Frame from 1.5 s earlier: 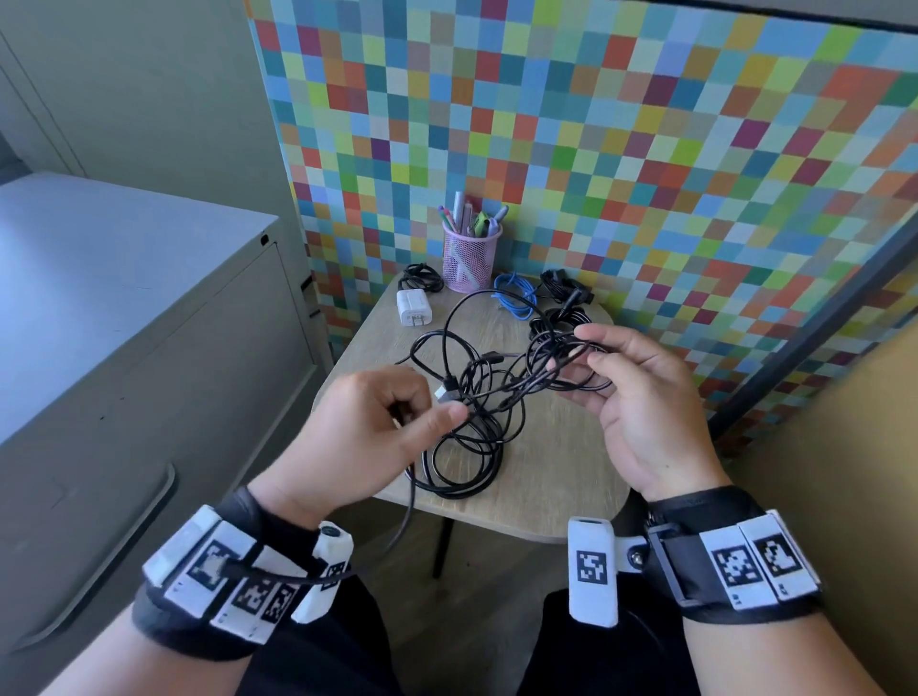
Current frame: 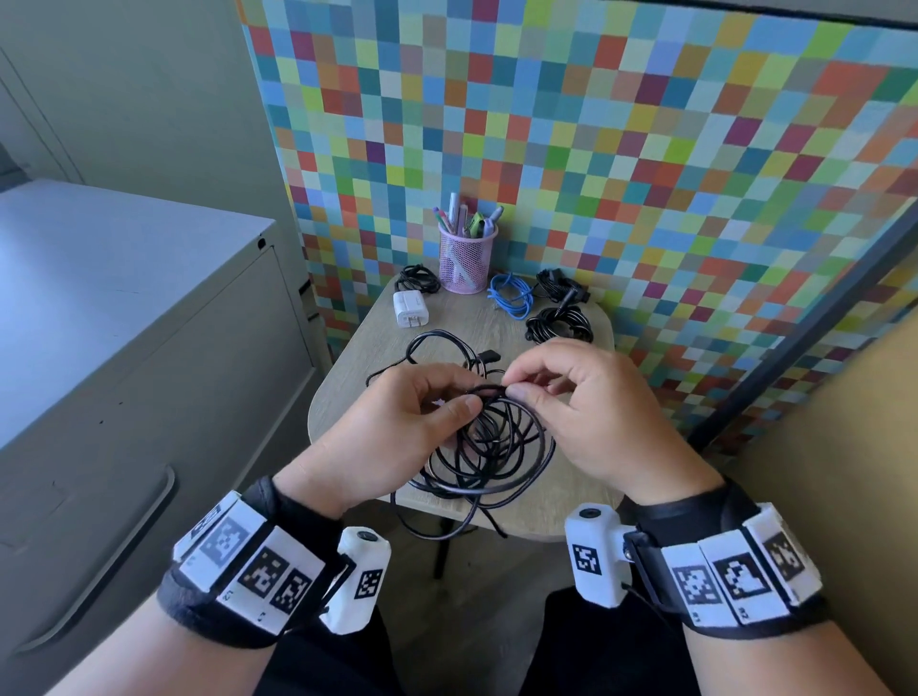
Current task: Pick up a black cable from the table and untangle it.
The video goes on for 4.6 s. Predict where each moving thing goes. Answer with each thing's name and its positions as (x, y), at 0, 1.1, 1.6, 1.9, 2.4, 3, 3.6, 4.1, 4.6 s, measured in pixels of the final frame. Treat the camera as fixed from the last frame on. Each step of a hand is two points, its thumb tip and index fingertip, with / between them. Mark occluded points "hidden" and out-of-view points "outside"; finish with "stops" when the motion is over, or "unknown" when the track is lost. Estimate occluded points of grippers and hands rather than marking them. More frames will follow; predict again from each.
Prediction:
tangled black cable: (485, 431) (470, 416) (465, 416) (472, 425) (451, 407) (451, 397) (448, 386) (448, 402) (467, 407)
left hand: (471, 401)/(494, 395) (450, 391)/(469, 390) (443, 386)/(459, 398) (460, 394)/(480, 402) (410, 366)/(440, 369) (401, 347)/(430, 351) (403, 328)/(428, 332) (443, 357)/(449, 353) (408, 332)/(420, 370)
right hand: (513, 387)/(506, 385) (547, 361)/(531, 357) (574, 330)/(564, 341) (504, 387)/(495, 383) (655, 311)/(631, 314) (559, 365)/(544, 344) (519, 367)/(511, 367) (491, 388)/(485, 388) (510, 358)/(499, 359)

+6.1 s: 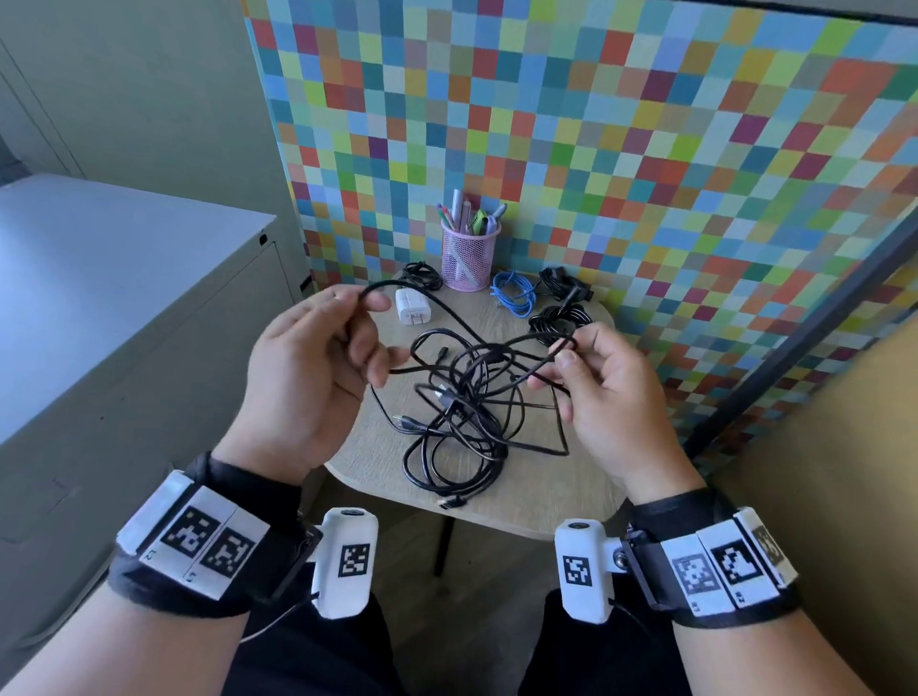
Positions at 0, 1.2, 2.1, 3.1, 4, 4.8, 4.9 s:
tangled black cable: (470, 380) (481, 415) (475, 434) (431, 452) (469, 425) (477, 446) (476, 454)
left hand: (360, 308)/(396, 323) (447, 421)/(474, 365) (292, 248)/(325, 276) (275, 279)/(290, 277) (331, 372)/(356, 297) (405, 502)/(390, 492) (407, 505)/(393, 491)
right hand: (563, 355)/(556, 362) (514, 369)/(515, 377) (500, 376)/(501, 391) (460, 447)/(458, 424) (504, 407)/(483, 395) (525, 447)/(472, 427) (513, 456)/(465, 445)

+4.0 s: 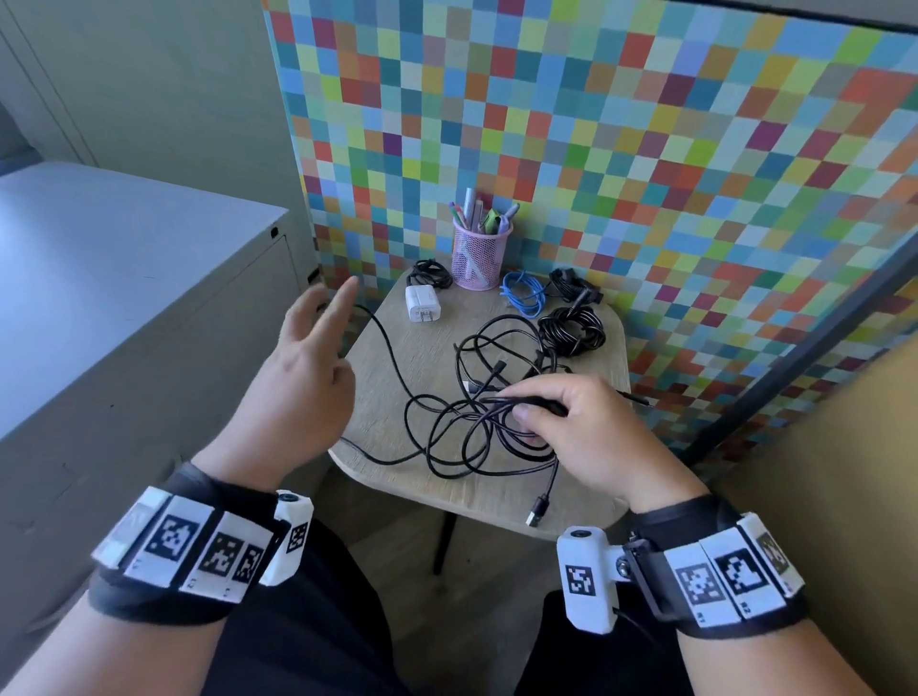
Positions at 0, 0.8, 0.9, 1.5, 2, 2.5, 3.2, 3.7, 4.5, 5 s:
tangled black cable: (480, 423) (487, 445) (486, 453) (468, 436) (474, 430) (477, 402) (484, 398) (484, 390) (474, 386) (497, 383)
left hand: (344, 366)/(370, 293) (414, 499)/(399, 489) (416, 502)/(403, 488) (410, 429)/(415, 438) (426, 420)/(432, 422) (437, 384)/(437, 396) (420, 360)/(422, 405) (449, 349)/(436, 386) (447, 332)/(427, 369) (362, 308)/(372, 347)
right hand: (515, 406)/(495, 394) (535, 447)/(483, 426) (524, 456)/(476, 443) (475, 438)/(470, 427) (490, 412)/(490, 428) (482, 400)/(484, 409) (538, 359)/(546, 360) (497, 351)/(500, 377) (484, 374)/(484, 384) (660, 307)/(630, 289)

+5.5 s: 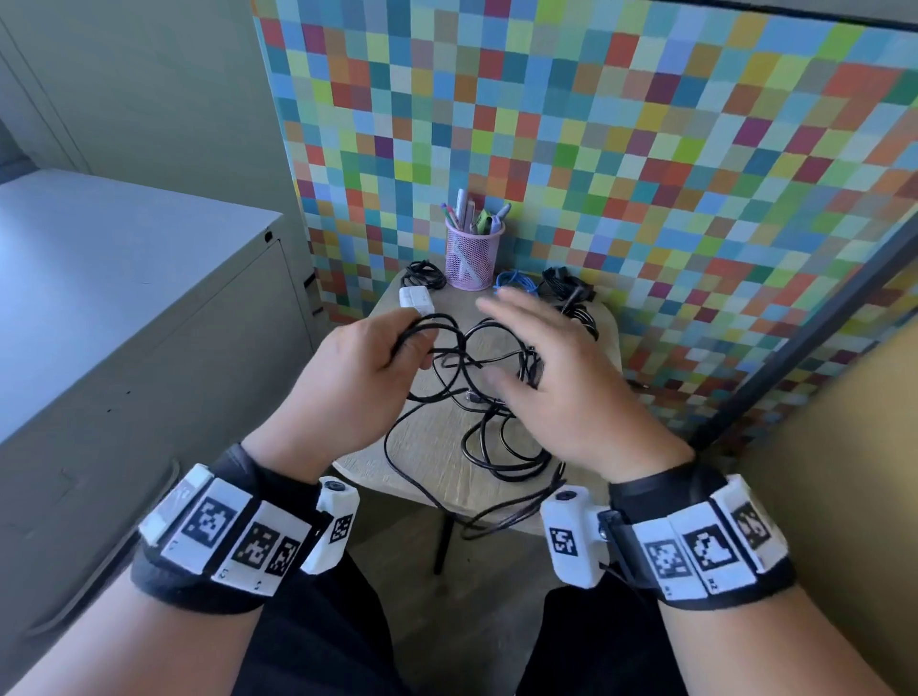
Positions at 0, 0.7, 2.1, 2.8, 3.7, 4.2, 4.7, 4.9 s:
tangled black cable: (466, 373) (490, 376) (524, 396) (509, 394) (500, 373) (501, 361) (500, 361) (499, 353)
left hand: (423, 328)/(422, 366) (358, 289)/(370, 322) (545, 513)/(490, 344) (474, 395)/(458, 422) (429, 342)/(408, 347) (279, 258)/(312, 287) (332, 308)/(355, 285) (295, 296)/(318, 280)
right hand: (485, 366)/(476, 308) (606, 321)/(592, 298) (580, 329)/(559, 328) (583, 329)/(558, 331) (606, 345)/(579, 338) (609, 369)/(622, 399) (594, 347)/(576, 337) (603, 347)/(598, 364)

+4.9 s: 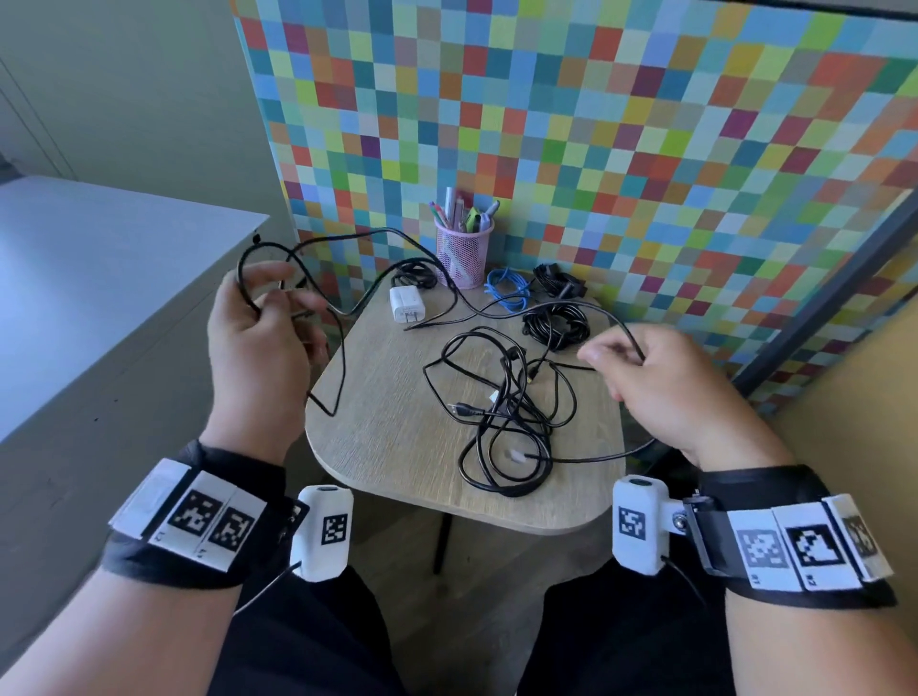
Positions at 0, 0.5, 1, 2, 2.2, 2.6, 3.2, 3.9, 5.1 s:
tangled black cable: (488, 352) (498, 384) (499, 384) (491, 387) (476, 371) (476, 355) (487, 401) (429, 374) (417, 367)
left hand: (281, 299)/(303, 283) (350, 299)/(348, 287) (451, 383)/(455, 398) (455, 345)/(508, 366) (413, 298)/(463, 277) (473, 377)/(507, 385) (459, 394)/(468, 462) (427, 329)/(459, 297) (410, 311)/(439, 313)
right hand: (592, 343)/(587, 360) (639, 263)/(594, 298) (617, 279)/(582, 307) (513, 335)/(481, 339) (452, 417)/(433, 436) (457, 440)/(450, 465) (500, 382)/(501, 396) (422, 444)/(440, 476) (443, 382)/(425, 401)

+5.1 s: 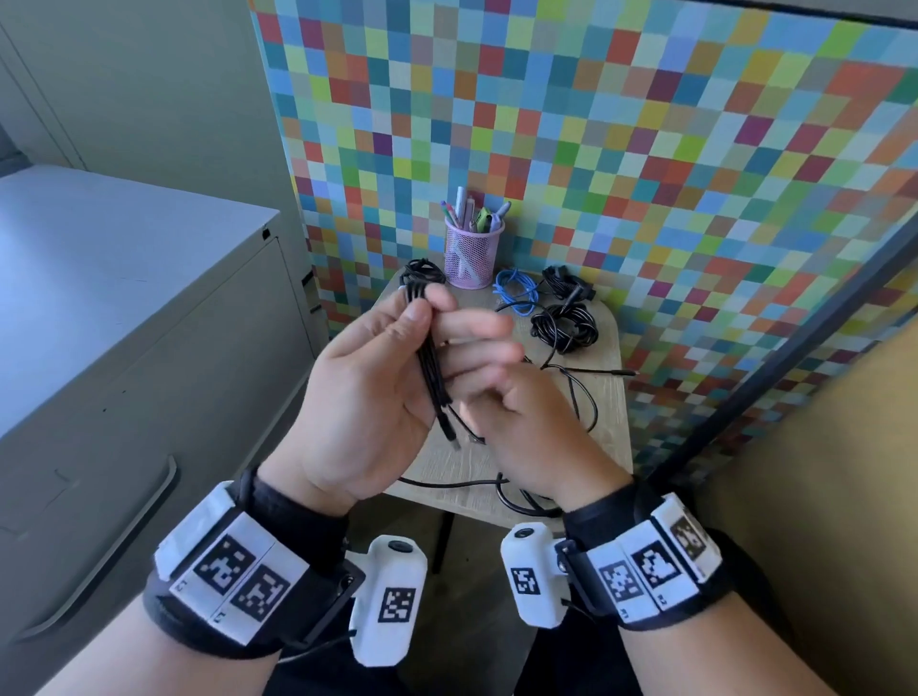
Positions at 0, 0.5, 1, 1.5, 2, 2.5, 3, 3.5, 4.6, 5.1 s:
tangled black cable: (430, 366) (451, 394) (485, 402) (416, 362) (471, 384) (480, 380) (416, 350) (484, 381) (424, 366) (501, 393)
left hand: (426, 310)/(455, 313) (435, 366)/(441, 389) (461, 388)/(453, 443) (391, 292)/(415, 315) (457, 377)/(457, 419) (458, 369)/(488, 417) (404, 295)/(438, 290) (474, 382)/(479, 408) (396, 292)/(429, 314) (475, 356)/(479, 418)
right hand: (454, 382)/(437, 401) (453, 394)/(462, 409) (489, 374)/(497, 385) (441, 397)/(434, 428) (480, 397)/(488, 407) (509, 350)/(497, 354) (443, 423)/(432, 446) (526, 376)/(507, 379) (456, 425)/(472, 444) (519, 367)/(506, 364)

